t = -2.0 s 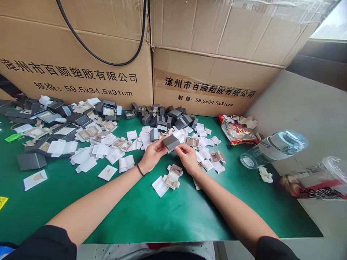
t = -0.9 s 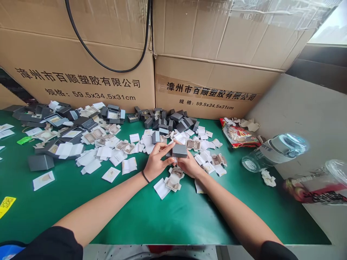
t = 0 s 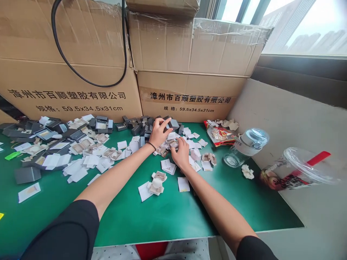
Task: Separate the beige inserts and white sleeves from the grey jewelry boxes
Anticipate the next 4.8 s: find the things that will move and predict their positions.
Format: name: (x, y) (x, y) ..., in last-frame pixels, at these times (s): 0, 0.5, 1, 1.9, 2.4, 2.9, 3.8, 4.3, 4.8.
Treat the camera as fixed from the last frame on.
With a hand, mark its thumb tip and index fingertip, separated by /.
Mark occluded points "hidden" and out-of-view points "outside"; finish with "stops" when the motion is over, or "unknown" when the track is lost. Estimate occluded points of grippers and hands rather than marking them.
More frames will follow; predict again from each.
grey hinged jewelry box: (143, 142) hidden hidden (142, 155) (140, 154) (149, 160) (149, 162) (150, 160) (152, 165)
white sleeve: (145, 191) (145, 191) (145, 191) (145, 191) (151, 170) (163, 158) (158, 156) (151, 162) (151, 165)
left hand: (172, 129)/(170, 119) (162, 132)/(158, 120) (153, 140)/(147, 132) (141, 148)/(150, 152) (138, 147)/(146, 150) (148, 154)/(155, 153) (148, 153)/(155, 153) (149, 154)/(151, 155) (149, 153)/(156, 151)
right hand: (175, 148)/(176, 139) (173, 147)/(172, 141) (171, 148)/(170, 145) (162, 156)/(161, 153) (148, 172)/(148, 170) (159, 157)/(163, 159) (162, 154)/(162, 159) (155, 161)/(154, 157) (156, 161)/(154, 162)

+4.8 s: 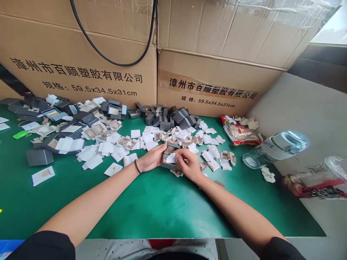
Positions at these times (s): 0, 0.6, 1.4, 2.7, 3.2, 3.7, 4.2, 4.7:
white sleeve: (171, 158) (171, 156) (170, 158) (173, 150) (174, 150) (173, 151) (175, 154) (174, 156)
left hand: (168, 145)/(175, 143) (174, 156)/(176, 141) (172, 163)/(177, 143) (173, 153)/(174, 142) (174, 152)/(174, 142) (173, 152)/(173, 143) (174, 155)/(175, 144) (172, 155)/(174, 144)
right hand: (178, 154)/(174, 155) (177, 155)/(174, 156) (175, 156)/(173, 157) (178, 154)/(173, 153) (176, 154)/(177, 157) (176, 157)/(178, 160) (175, 160)/(176, 161) (176, 161)/(175, 162)

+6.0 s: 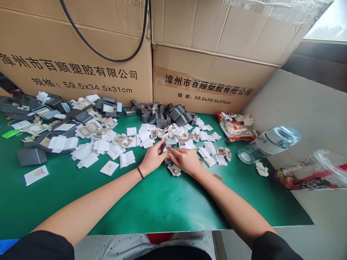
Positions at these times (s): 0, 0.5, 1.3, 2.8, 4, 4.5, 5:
grey hinged jewelry box: (169, 151) (169, 150) (172, 154) (173, 154) hidden (176, 148) (176, 148)
left hand: (167, 153)/(167, 143) (169, 153)/(168, 141) (167, 150)/(174, 144) (169, 151)/(171, 141) (189, 158)/(188, 161) (180, 159)/(182, 158) (181, 158)/(181, 153)
right hand: (170, 155)/(168, 149) (172, 154)/(168, 148) (172, 154)/(175, 155) (208, 160)/(207, 155) (201, 131)/(203, 136) (197, 149)/(205, 153) (194, 146)/(193, 143)

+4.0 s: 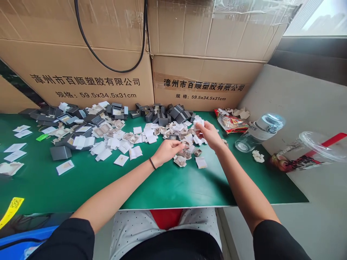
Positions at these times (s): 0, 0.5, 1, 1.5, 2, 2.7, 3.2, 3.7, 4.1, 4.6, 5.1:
grey hinged jewelry box: hidden (174, 137) (174, 137) (174, 137) (174, 137) (177, 140) (178, 140) (177, 139) (178, 138) (178, 139) (181, 143)
white sleeve: hidden (174, 141) (174, 141) (174, 141) (174, 141) (176, 142) (177, 144) (177, 142) (178, 141) (177, 141) (180, 145)
crumpled beige insert: (183, 146) (179, 150) (180, 149) (180, 148) (226, 119) hidden hidden hidden hidden hidden hidden
white and beige folded insert: hidden hidden hidden hidden hidden hidden (193, 143) (193, 133) (191, 132) (187, 135) (185, 135)
left hand: (186, 145)/(186, 150) (179, 147)/(182, 147) (180, 147)/(181, 143) (179, 146)/(180, 147) (169, 139)/(174, 147) (172, 137)/(170, 132) (179, 148)/(174, 131) (179, 147)/(173, 130) (176, 139)/(175, 133) (174, 137)/(175, 135) (177, 140)/(179, 137)
right hand: (196, 123)/(198, 128) (195, 141)/(202, 143) (191, 137)/(191, 135) (180, 149)/(176, 142) (229, 117)/(222, 119) (196, 148)/(205, 151) (196, 144)/(199, 143) (196, 134)/(196, 133) (192, 133)/(193, 133) (190, 133)/(190, 133) (188, 134)/(187, 135)

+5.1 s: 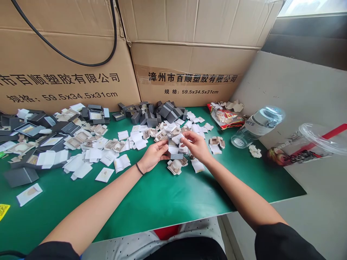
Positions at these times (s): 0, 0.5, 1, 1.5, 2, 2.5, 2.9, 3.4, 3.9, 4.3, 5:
grey hinged jewelry box: (174, 149) (175, 152) (175, 152) (175, 155) (176, 156) (172, 162) (166, 154) (165, 154) (162, 153) (167, 156) (157, 149)
white sleeve: (173, 149) (174, 151) (175, 152) (174, 155) (175, 156) (172, 163) (167, 156) (167, 156) (163, 154) (167, 157) (158, 149)
white and beige folded insert: (178, 139) hidden hidden hidden hidden hidden hidden (185, 134) (177, 144) (174, 144) (171, 143)
left hand: (169, 145)/(171, 140) (170, 146)/(171, 141) (171, 147)/(171, 142) (173, 148)/(172, 145) (172, 151)/(172, 144) (175, 154)/(174, 150) (169, 145)/(170, 144) (168, 144)/(171, 145) (163, 142)/(169, 140) (167, 146)/(171, 144) (158, 139)/(164, 138)
right hand: (181, 139)/(180, 139) (180, 142)/(175, 142) (178, 145)/(175, 146) (177, 146)/(175, 146) (178, 146)/(178, 144) (174, 152)/(173, 150) (184, 142)/(183, 133) (188, 136)/(185, 131) (176, 153)/(171, 137) (177, 153)/(169, 138) (171, 156)/(168, 138)

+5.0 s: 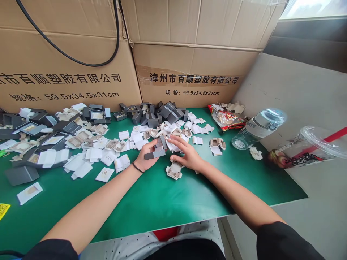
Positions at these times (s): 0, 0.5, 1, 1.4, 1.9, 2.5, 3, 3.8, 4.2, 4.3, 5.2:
grey hinged jewelry box: (157, 149) (160, 152) (160, 152) (161, 153) (162, 154) (161, 154) (162, 157) (161, 155) (163, 151) (163, 150) (163, 148)
white sleeve: (158, 149) (162, 152) (161, 152) (161, 153) (162, 154) (162, 155) (163, 157) (161, 155) (164, 153) stops
left hand: (159, 139)/(164, 138) (160, 141)/(167, 140) (160, 141)/(167, 139) (162, 142)/(166, 140) (164, 143)/(168, 141) (164, 143)/(168, 141) (166, 145)/(171, 142) (165, 145)/(169, 144) (166, 143)/(167, 140) (164, 141)/(166, 139) (164, 142)/(163, 139)
right hand: (172, 157)/(169, 139) (172, 154)/(171, 139) (176, 148)/(171, 137) (172, 153)/(171, 140) (173, 150)/(171, 140) (173, 152)/(170, 140) (178, 150)/(173, 138) (175, 152)/(171, 137) (178, 150)/(173, 139) (179, 147)/(176, 137) (173, 150)/(173, 139)

